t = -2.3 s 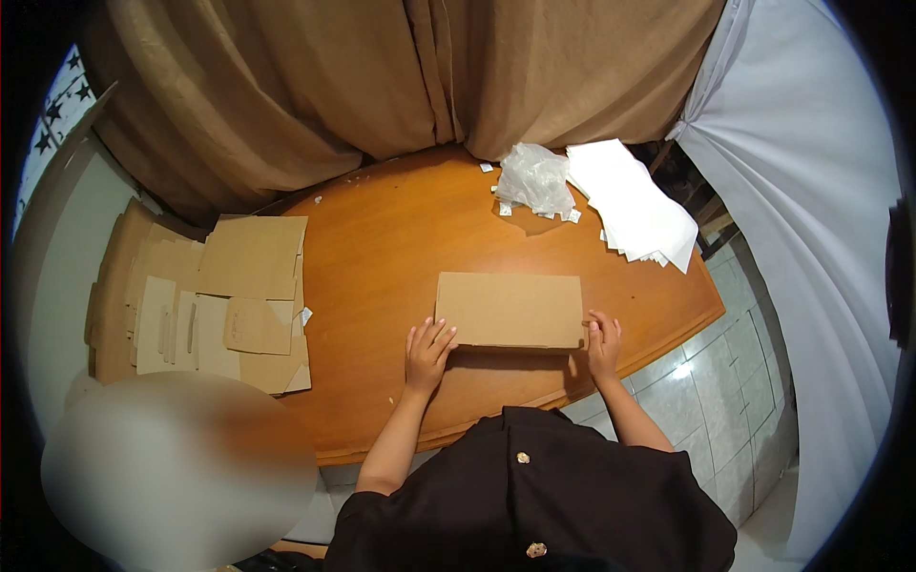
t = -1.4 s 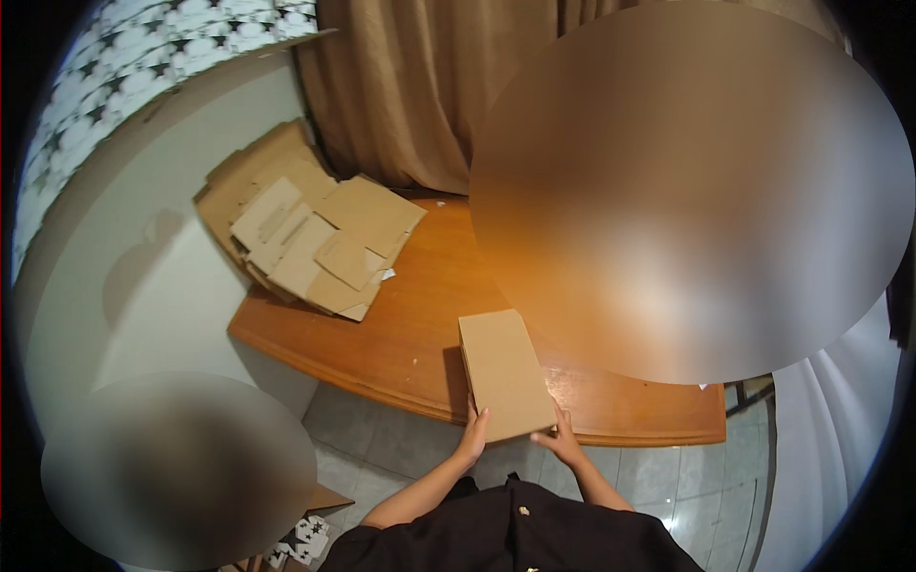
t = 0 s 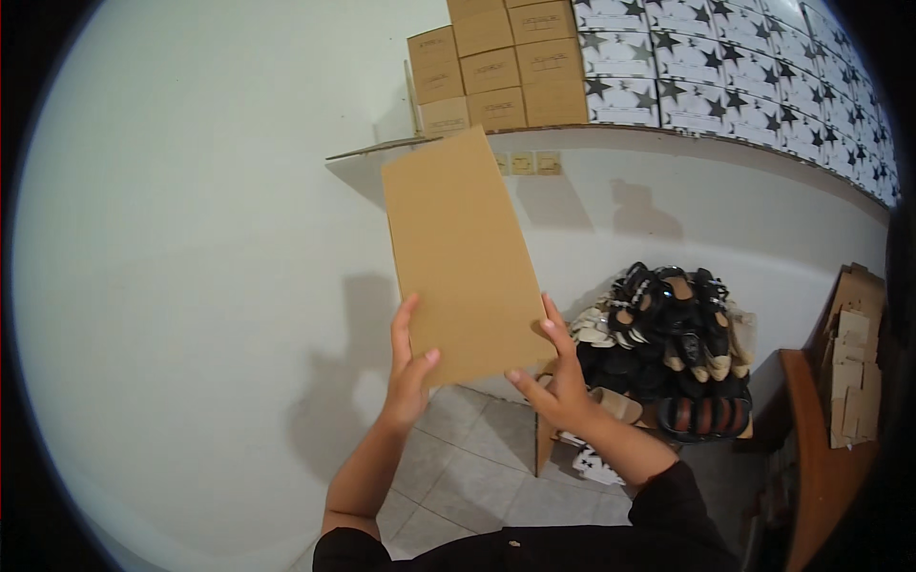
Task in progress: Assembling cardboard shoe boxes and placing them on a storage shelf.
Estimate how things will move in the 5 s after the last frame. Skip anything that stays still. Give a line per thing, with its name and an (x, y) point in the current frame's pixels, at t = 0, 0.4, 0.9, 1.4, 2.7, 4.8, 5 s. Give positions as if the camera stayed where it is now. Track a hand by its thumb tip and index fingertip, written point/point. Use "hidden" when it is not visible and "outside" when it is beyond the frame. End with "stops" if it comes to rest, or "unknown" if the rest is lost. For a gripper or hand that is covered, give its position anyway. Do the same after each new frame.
brown cardboard shoe box: (464, 260) (393, 151) (380, 57) (395, 42) hidden hidden hidden
left hand: (436, 353)/(415, 297) (383, 256)/(329, 189) (367, 81)/(335, 63) (375, 53)/(362, 44) (435, 116)/(433, 88) (820, 462)/(826, 458) (834, 446)/(844, 428)
right hand: (510, 375)/(537, 320) (434, 230)/(447, 192) (405, 70)/(407, 40) (419, 44)/(397, 24) (476, 91)/(472, 66) (803, 512)/(812, 506) (808, 505)/(813, 500)

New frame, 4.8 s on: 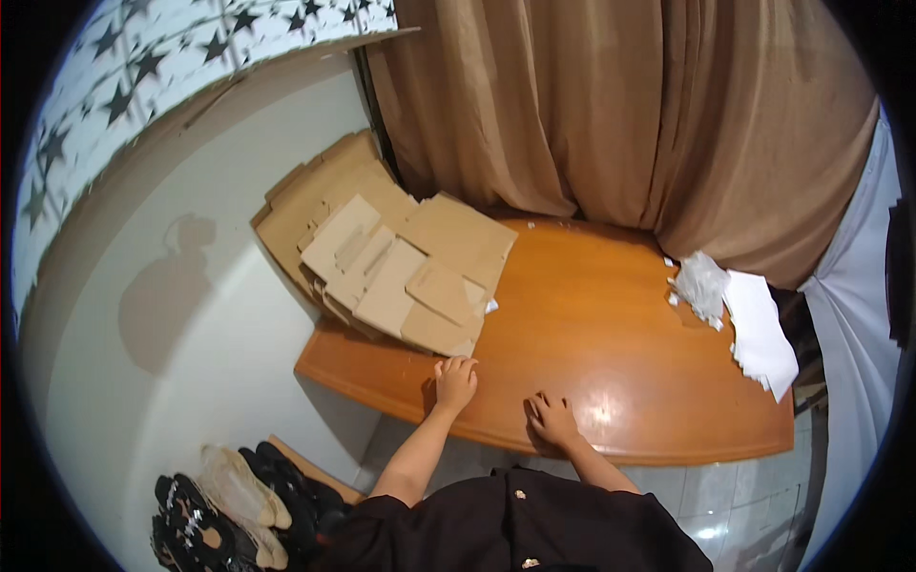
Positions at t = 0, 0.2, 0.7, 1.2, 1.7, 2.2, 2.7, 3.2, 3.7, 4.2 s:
folding brown cardboard shoe box: (454, 257) (457, 248) (515, 289) (578, 334) (588, 343) (574, 328) (564, 337) (558, 350) (550, 371) (567, 369)
left hand: (475, 378)/(476, 367) (468, 332)/(455, 307) unknown
right hand: (533, 420)/(534, 402) (527, 399)/(525, 387) (535, 398)/(533, 388) (619, 397)/(638, 390) (619, 418)/(641, 413) (623, 396)/(659, 381) (635, 372)/(636, 356) (645, 402)/(627, 388) (623, 387)/(613, 383) (645, 382)/(626, 383)

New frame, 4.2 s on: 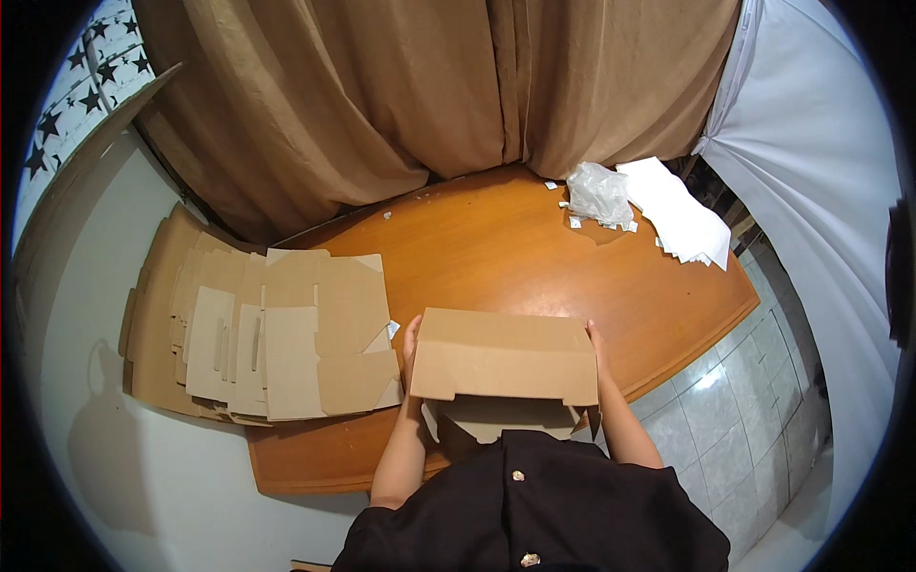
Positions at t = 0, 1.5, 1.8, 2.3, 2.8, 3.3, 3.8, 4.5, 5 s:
folding brown cardboard shoe box: (504, 366) (507, 343) (504, 352) (501, 349) (499, 342) (502, 339) (498, 341) (546, 323) (559, 336)
left hand: (419, 329)/(427, 318) (482, 354)/(465, 319) (495, 394)/(470, 359) (468, 368)/(456, 330) (454, 354)/(415, 324) (451, 351)/(412, 326) (426, 357)/(426, 351) (529, 357)/(496, 291) (571, 378)/(572, 348)
right hand: (587, 322)/(567, 330) (602, 348)/(597, 353) (599, 342)/(597, 341) (549, 357)/(551, 347) (550, 364)/(548, 361) (549, 354)/(573, 325) (550, 354)/(571, 324) (618, 323)/(601, 301) (644, 350)/(647, 334)

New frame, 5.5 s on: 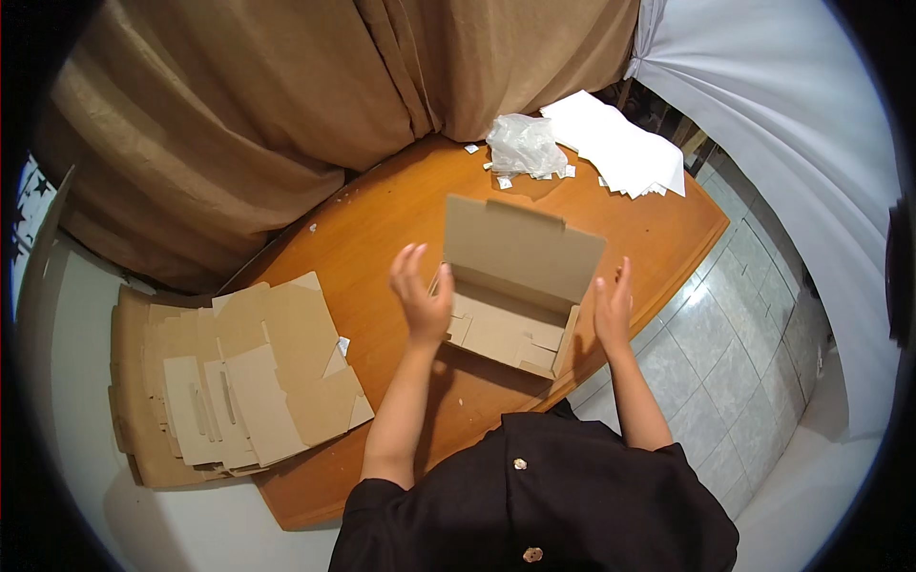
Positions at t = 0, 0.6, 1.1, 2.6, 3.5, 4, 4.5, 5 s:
folding brown cardboard shoe box: (512, 303) (499, 313) (491, 308) (557, 246) stops
white tissue paper sheet: (618, 144) (618, 144) (618, 144) (633, 136) (699, 176) (587, 171) (535, 237) (543, 252)
left hand: (445, 269)/(422, 247) (447, 369)/(439, 352) (446, 368)/(429, 347) (565, 258)/(561, 249) (631, 196)/(641, 181) (518, 190)/(501, 197) (459, 217)/(444, 218) (535, 244)/(527, 211)
right hand: (594, 284)/(616, 259) (537, 335)/(526, 306) (464, 365)/(452, 346) (622, 205)/(624, 189) (689, 204)/(722, 188) (611, 237)/(604, 238) (594, 279)/(595, 276) (596, 279)/(597, 258)

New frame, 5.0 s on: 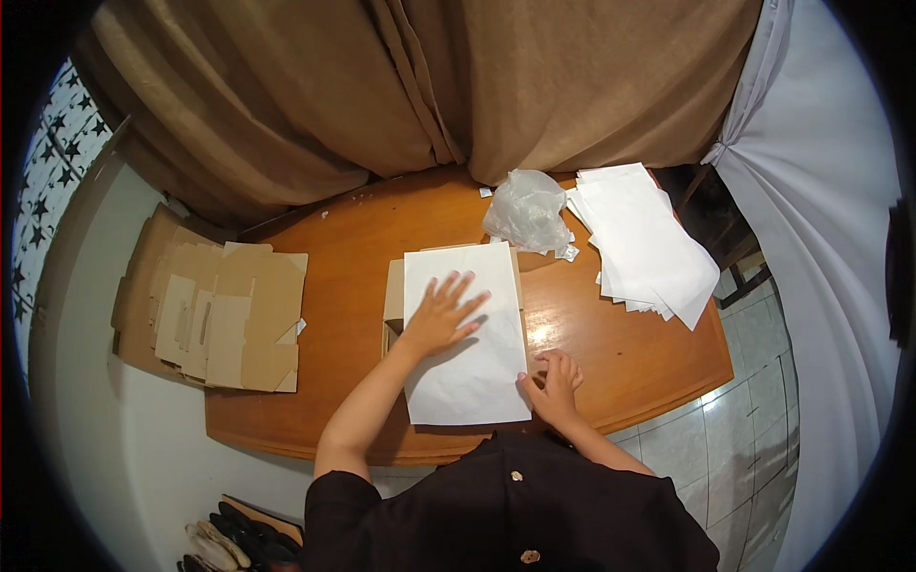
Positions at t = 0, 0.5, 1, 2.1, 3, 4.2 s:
folding brown cardboard shoe box: (396, 312) (396, 312) (396, 312) (454, 325) (453, 321) (501, 333)
white tissue paper sheet: (464, 336) (457, 339) (461, 363) (462, 356) (462, 356) hidden
small silica gel packet: hidden hidden hidden (558, 270) (464, 340) hidden
left hand: (474, 321)/(479, 286) (475, 365)/(489, 342) (474, 374)/(488, 363) (445, 337)/(443, 343) (427, 383)/(389, 357) (471, 375)/(448, 355)
right hand: (521, 381)/(537, 361) (542, 370)/(554, 350) (544, 367)/(552, 351) (566, 279)/(571, 279) (514, 288)/(531, 264) (546, 373)/(566, 342)

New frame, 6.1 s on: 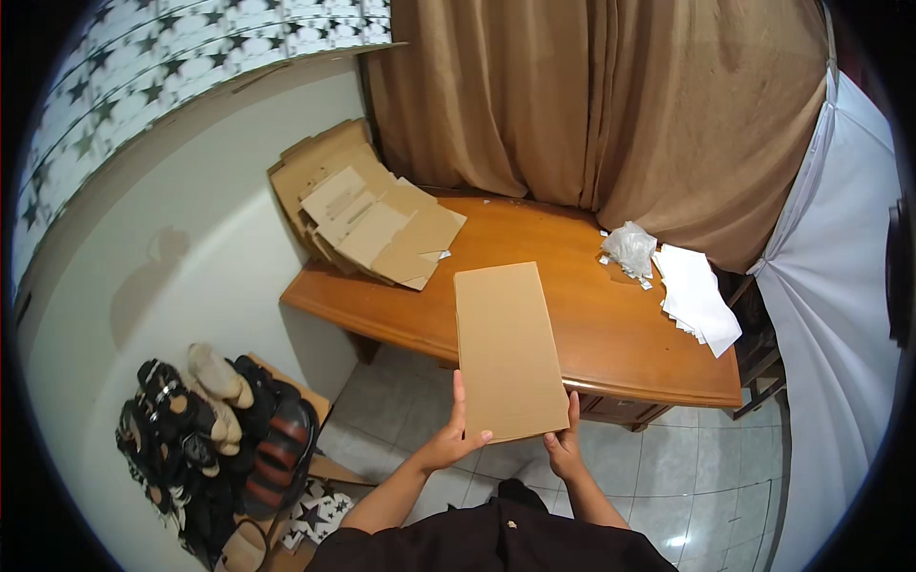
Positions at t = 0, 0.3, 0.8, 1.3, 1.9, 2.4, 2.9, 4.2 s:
folding brown cardboard shoe box: (510, 350) (374, 458) outside hidden hidden hidden hidden hidden
left hand: (491, 434)/(456, 373) (415, 557)/(371, 489) outside unknown
right hand: (541, 435)/(566, 388) (455, 527)/(466, 471) outside unknown

